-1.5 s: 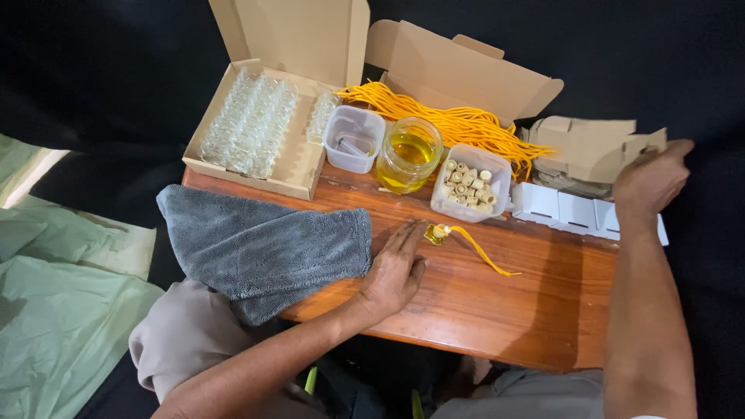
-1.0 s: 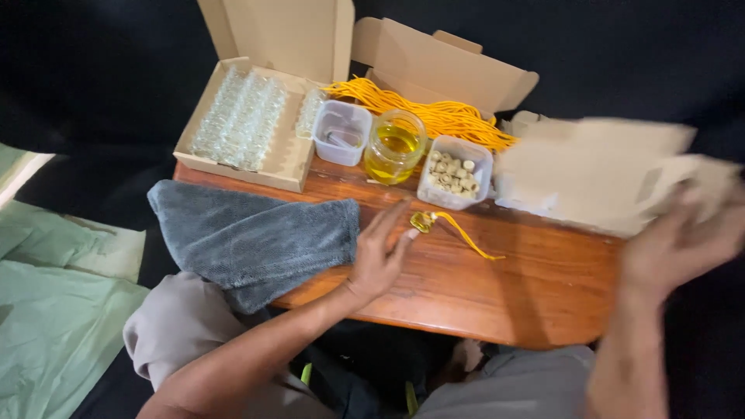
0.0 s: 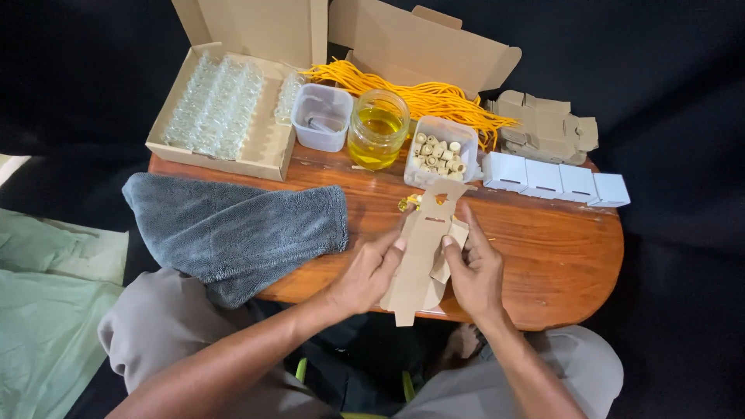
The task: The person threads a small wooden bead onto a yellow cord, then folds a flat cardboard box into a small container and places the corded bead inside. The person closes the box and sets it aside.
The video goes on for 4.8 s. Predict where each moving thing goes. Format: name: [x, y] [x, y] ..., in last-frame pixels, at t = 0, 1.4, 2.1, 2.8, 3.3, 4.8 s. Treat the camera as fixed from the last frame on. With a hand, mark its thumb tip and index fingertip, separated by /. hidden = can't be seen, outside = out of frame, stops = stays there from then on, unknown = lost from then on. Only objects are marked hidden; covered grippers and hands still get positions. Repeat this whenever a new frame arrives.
small brown and white folding cardboard box: [428, 253] [420, 269] [417, 267] [416, 266] [415, 266] [429, 269]
left hand: [409, 234]/[425, 247] [375, 240]/[366, 237] [378, 237]/[356, 243] [374, 239]/[357, 240] [378, 237]/[356, 247] [390, 241]/[390, 224]
right hand: [452, 241]/[467, 201] [379, 280]/[378, 243] [411, 344]/[411, 268] [382, 277]/[392, 231] [410, 316]/[420, 255] [397, 272]/[405, 233]

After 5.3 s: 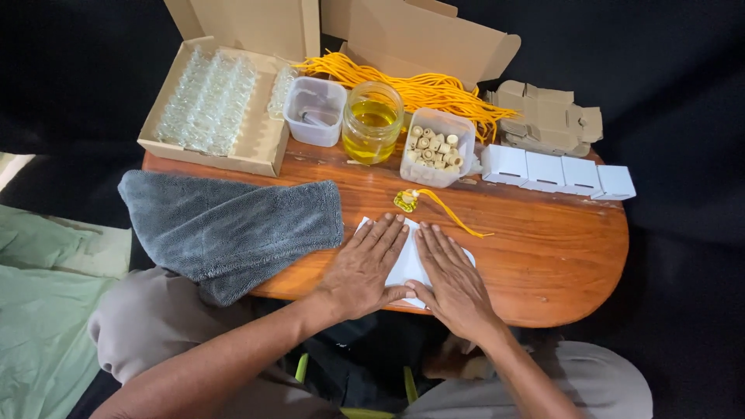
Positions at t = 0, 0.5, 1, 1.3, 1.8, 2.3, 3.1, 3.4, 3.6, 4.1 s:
left hand: [417, 297]/[405, 231] [413, 280]/[406, 227] [405, 272]/[412, 232] [400, 275]/[406, 232] [413, 276]/[421, 233] [405, 282]/[410, 235] [407, 274]/[413, 231] [397, 275]/[406, 233] [386, 273]/[395, 232] [407, 276]/[411, 231]
right hand: [408, 283]/[415, 233] [427, 295]/[450, 235] [404, 284]/[413, 235] [420, 294]/[432, 242] [397, 296]/[421, 233] [411, 301]/[428, 240] [391, 301]/[411, 237] [409, 302]/[430, 241] [423, 307]/[444, 246] [391, 295]/[409, 231]

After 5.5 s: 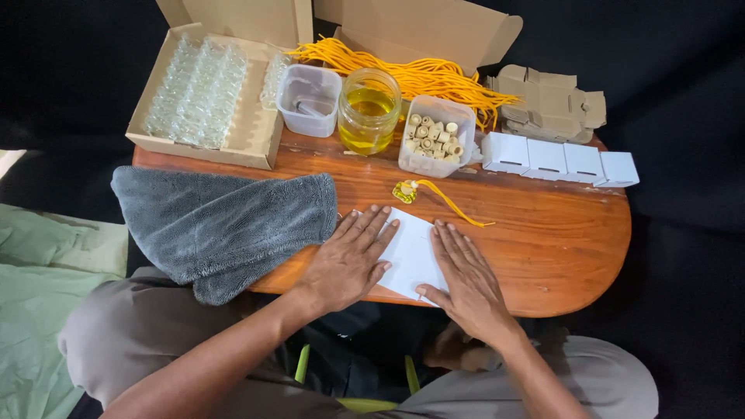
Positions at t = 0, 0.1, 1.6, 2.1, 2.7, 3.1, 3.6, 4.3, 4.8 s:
small brown and white folding cardboard box: [409, 253] [408, 253] [407, 258] [434, 239] [411, 245] [396, 242] [401, 247] [404, 264] [402, 272]
left hand: [390, 265]/[398, 224] [386, 264]/[394, 225] [383, 256]/[383, 223] [369, 218]/[376, 190] [365, 223]/[386, 203] [378, 227]/[387, 208] [384, 233]/[380, 196] [387, 243]/[394, 223] [384, 241]/[386, 221]
right hand: [414, 287]/[430, 231] [419, 290]/[434, 233] [393, 306]/[385, 259] [472, 257]/[464, 246] [437, 242]/[444, 207] [418, 256]/[427, 215] [434, 233]/[437, 207] [436, 229]/[429, 218] [439, 232]/[431, 211]

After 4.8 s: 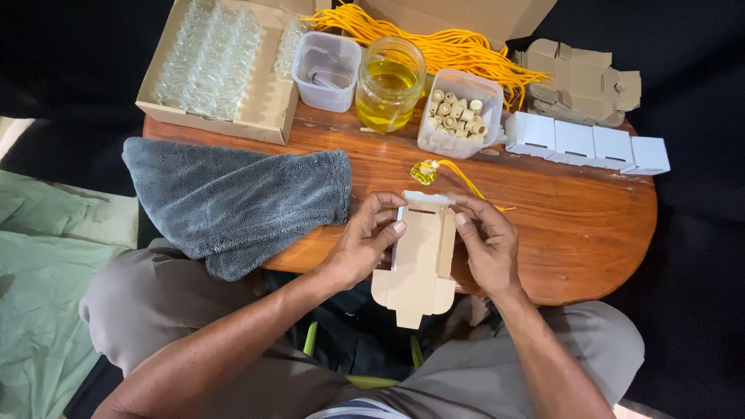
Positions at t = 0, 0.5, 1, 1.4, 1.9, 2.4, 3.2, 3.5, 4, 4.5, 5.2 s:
small brown and white folding cardboard box: [418, 255] [420, 257] [420, 256] [414, 252] [416, 256] [418, 256] [420, 252] [426, 244] [434, 232] [434, 224] [434, 230]
left hand: [400, 223]/[403, 202] [404, 224]/[408, 192] [402, 221]/[402, 203] [394, 216]/[390, 200] [391, 216]/[394, 203] [398, 216]/[397, 202] [403, 225]/[395, 216] [408, 227]/[407, 207] [405, 218]/[418, 196] [395, 212]/[405, 197] [395, 214]/[409, 202]
right hand: [459, 215]/[452, 193] [452, 214]/[445, 207] [453, 216]/[460, 192] [447, 223]/[449, 194] [454, 219]/[453, 195] [445, 223]/[443, 200] [393, 276]/[444, 196] [419, 276]/[435, 196] [433, 263]/[425, 203] [424, 253]/[428, 234] [431, 246]/[443, 221]

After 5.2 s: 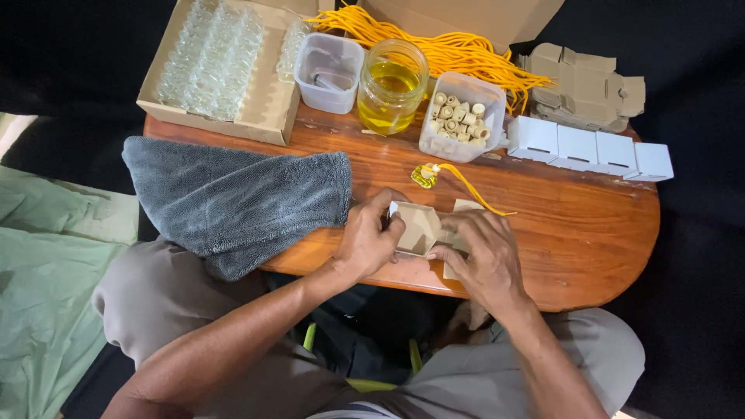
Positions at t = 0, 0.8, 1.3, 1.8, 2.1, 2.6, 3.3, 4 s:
small yellow bottle with wooden bead and yellow cord: [426, 175] [426, 175] [426, 177] [424, 223] [417, 222] [417, 233] [416, 225] [411, 223]
left hand: [395, 217]/[408, 204] [395, 218]/[410, 208] [400, 215]/[410, 203] [402, 208]/[410, 200] [402, 205]/[412, 198] [409, 205]/[415, 199] [402, 199]/[407, 191] [410, 205]/[408, 193]
right hand: [430, 249]/[442, 225] [466, 215]/[460, 211] [433, 178]/[425, 167] [438, 217]/[430, 199] [427, 216]/[427, 197] [421, 214]/[418, 204] [493, 210]/[482, 195] [421, 230]/[409, 226]

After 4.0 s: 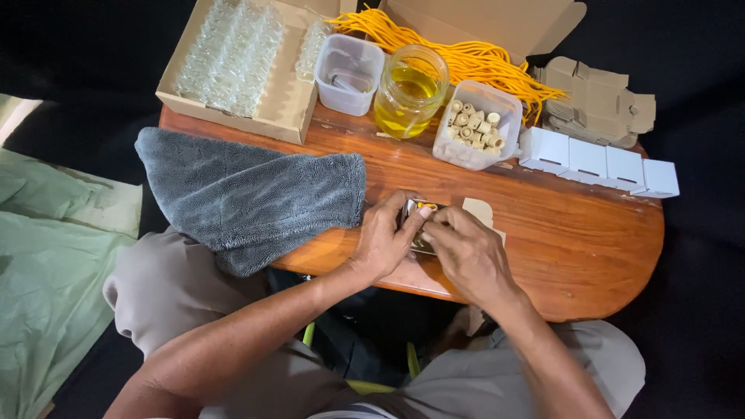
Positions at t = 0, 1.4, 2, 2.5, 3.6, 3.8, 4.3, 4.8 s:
left hand: [424, 210]/[422, 199] [421, 213]/[424, 200] [422, 209]/[424, 199] [430, 214]/[424, 198] [416, 209]/[418, 196] [417, 206]/[420, 197] [427, 222]/[421, 195] [428, 224]/[423, 197]
right hand: [434, 236]/[422, 231] [426, 238]/[417, 239] [450, 231]/[432, 228] [447, 230]/[438, 227] [438, 282]/[451, 182] [429, 283]/[450, 181] [432, 267]/[451, 180] [430, 263]/[447, 187]

